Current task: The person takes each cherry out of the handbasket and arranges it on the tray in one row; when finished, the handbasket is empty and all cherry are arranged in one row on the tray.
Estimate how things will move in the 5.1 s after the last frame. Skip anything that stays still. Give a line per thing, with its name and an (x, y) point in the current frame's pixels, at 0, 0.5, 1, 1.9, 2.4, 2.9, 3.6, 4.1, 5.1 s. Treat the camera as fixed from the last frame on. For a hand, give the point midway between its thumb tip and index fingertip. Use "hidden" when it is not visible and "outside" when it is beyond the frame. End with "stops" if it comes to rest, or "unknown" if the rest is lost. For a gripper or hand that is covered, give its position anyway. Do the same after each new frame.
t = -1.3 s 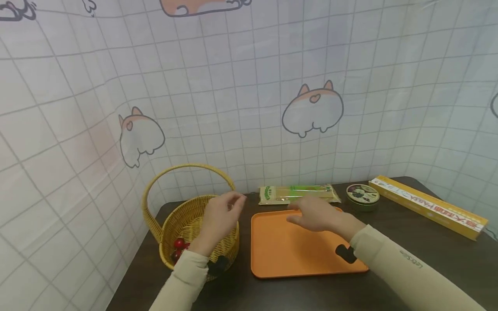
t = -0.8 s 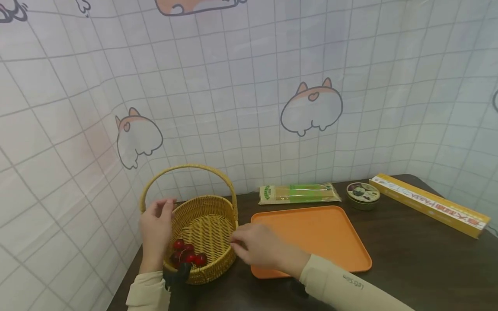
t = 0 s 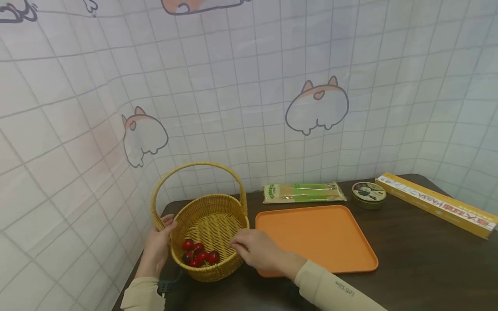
red cherry: (213, 257) (213, 257) (213, 257) (219, 255) (219, 242) (246, 214) (271, 207) (272, 221) (264, 231)
left hand: (176, 216) (183, 231) stops
right hand: (231, 244) (232, 238) (214, 246) (218, 252) (215, 241) (241, 215) (267, 206) (270, 218) (263, 228)

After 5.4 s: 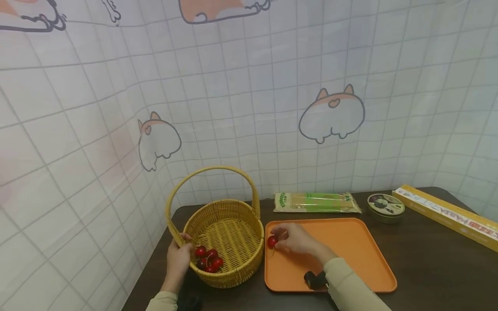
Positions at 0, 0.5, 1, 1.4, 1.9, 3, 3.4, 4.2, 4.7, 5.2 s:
red cherry: (217, 262) (217, 262) (217, 262) (217, 262) (217, 262) (218, 262) (218, 262) (222, 265) (231, 242) (257, 233)
right hand: (272, 236) (271, 220) (245, 232) (231, 248) (221, 255) (223, 265) (221, 258) (220, 262) (226, 238) (251, 230)

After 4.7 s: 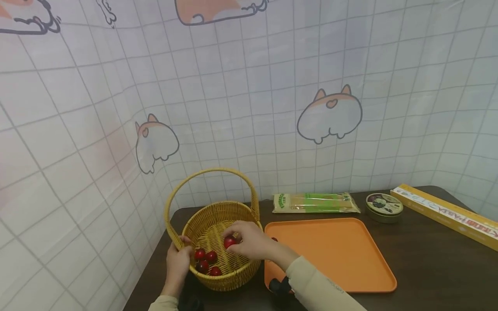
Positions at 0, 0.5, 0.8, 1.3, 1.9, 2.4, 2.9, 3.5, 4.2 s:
red cherry: (230, 244) (257, 234) (270, 234) (286, 232) (292, 237) (287, 240) stops
right hand: (225, 240) (251, 231) (265, 231) (282, 228) (286, 234) (282, 237) (282, 238) (269, 224) (229, 250)

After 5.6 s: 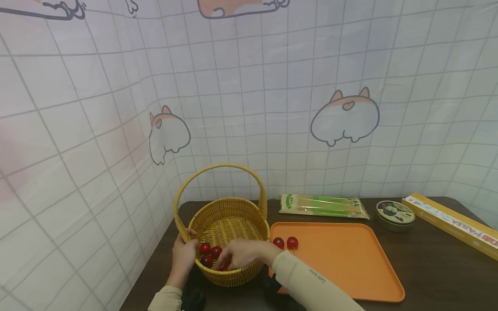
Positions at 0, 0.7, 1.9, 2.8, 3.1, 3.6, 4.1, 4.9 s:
red cherry: (223, 266) (223, 253) (283, 222) (309, 223) (308, 231) (307, 239) stops
right hand: (223, 265) (221, 252) (278, 220) (303, 219) (304, 227) (302, 235) stops

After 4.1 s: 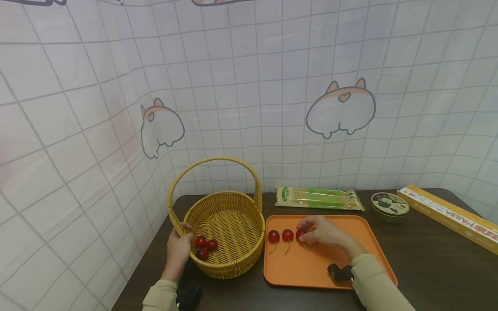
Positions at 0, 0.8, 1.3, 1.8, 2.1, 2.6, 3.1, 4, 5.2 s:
right hand: (296, 231) (297, 229) (296, 231) (295, 229) (297, 222) (281, 213) (244, 227) (217, 242) (216, 243)

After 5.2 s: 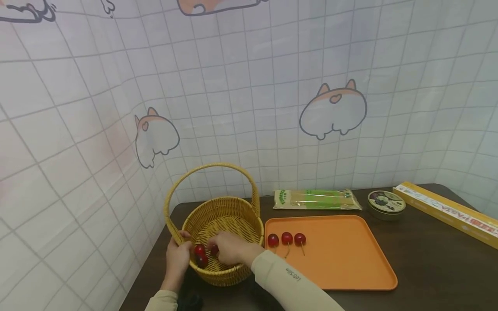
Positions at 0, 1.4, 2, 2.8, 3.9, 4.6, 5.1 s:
red cherry: (215, 251) (266, 234) (318, 219) (317, 235) (313, 240) (313, 239) hidden
right hand: (215, 249) (261, 233) (310, 219) (311, 234) (308, 237) (311, 225) (284, 235)

